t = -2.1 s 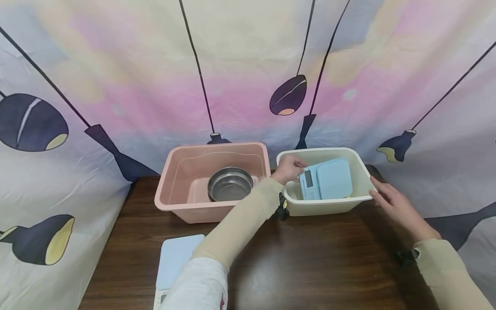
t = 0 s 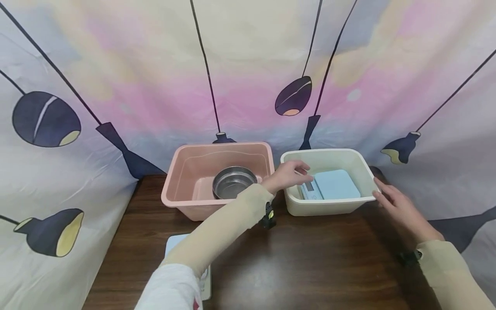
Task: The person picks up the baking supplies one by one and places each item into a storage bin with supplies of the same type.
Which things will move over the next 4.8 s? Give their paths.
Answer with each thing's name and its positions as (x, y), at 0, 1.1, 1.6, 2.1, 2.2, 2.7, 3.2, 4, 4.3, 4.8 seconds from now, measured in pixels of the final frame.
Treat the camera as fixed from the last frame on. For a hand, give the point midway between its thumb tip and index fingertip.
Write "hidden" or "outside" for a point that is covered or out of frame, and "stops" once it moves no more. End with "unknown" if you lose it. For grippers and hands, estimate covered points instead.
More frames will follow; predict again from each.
left hand: (306, 174) (263, 208) (234, 225) (204, 233) (198, 235) (168, 247) (163, 264) (161, 276) (159, 270) (157, 274)

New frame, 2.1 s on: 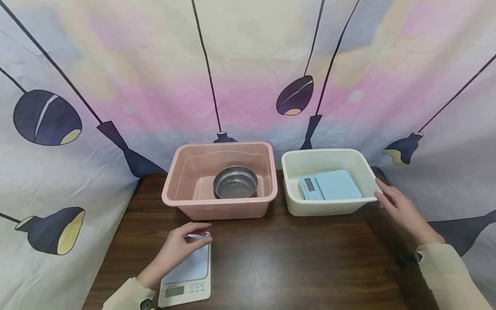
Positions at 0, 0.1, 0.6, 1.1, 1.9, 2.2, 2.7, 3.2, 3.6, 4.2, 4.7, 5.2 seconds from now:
cream kitchen scale with pale lavender platform: (186, 268) (186, 268) (186, 268) (186, 268) (186, 269) (184, 266) (187, 263) (188, 261) (189, 259) (203, 263) (227, 260) (251, 256)
left hand: (204, 233) (198, 234) (169, 246) (163, 263) (162, 275) (159, 269) (157, 273) (155, 270) (159, 266) (169, 263) (192, 255) (216, 245)

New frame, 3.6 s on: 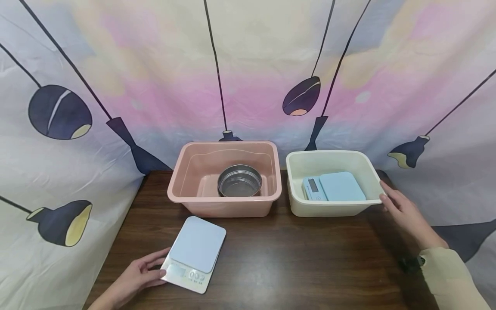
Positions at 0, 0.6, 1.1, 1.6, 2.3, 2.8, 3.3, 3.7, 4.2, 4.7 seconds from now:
cream kitchen scale with pale lavender platform: (194, 254) (207, 259) (230, 257) (254, 254) (293, 222) (318, 189) (333, 172) (338, 171) (337, 179) (339, 181)
left hand: (162, 261) (173, 259) (195, 251) (219, 242) (255, 206) (280, 174) (302, 156) (312, 156) (313, 165) (313, 166)

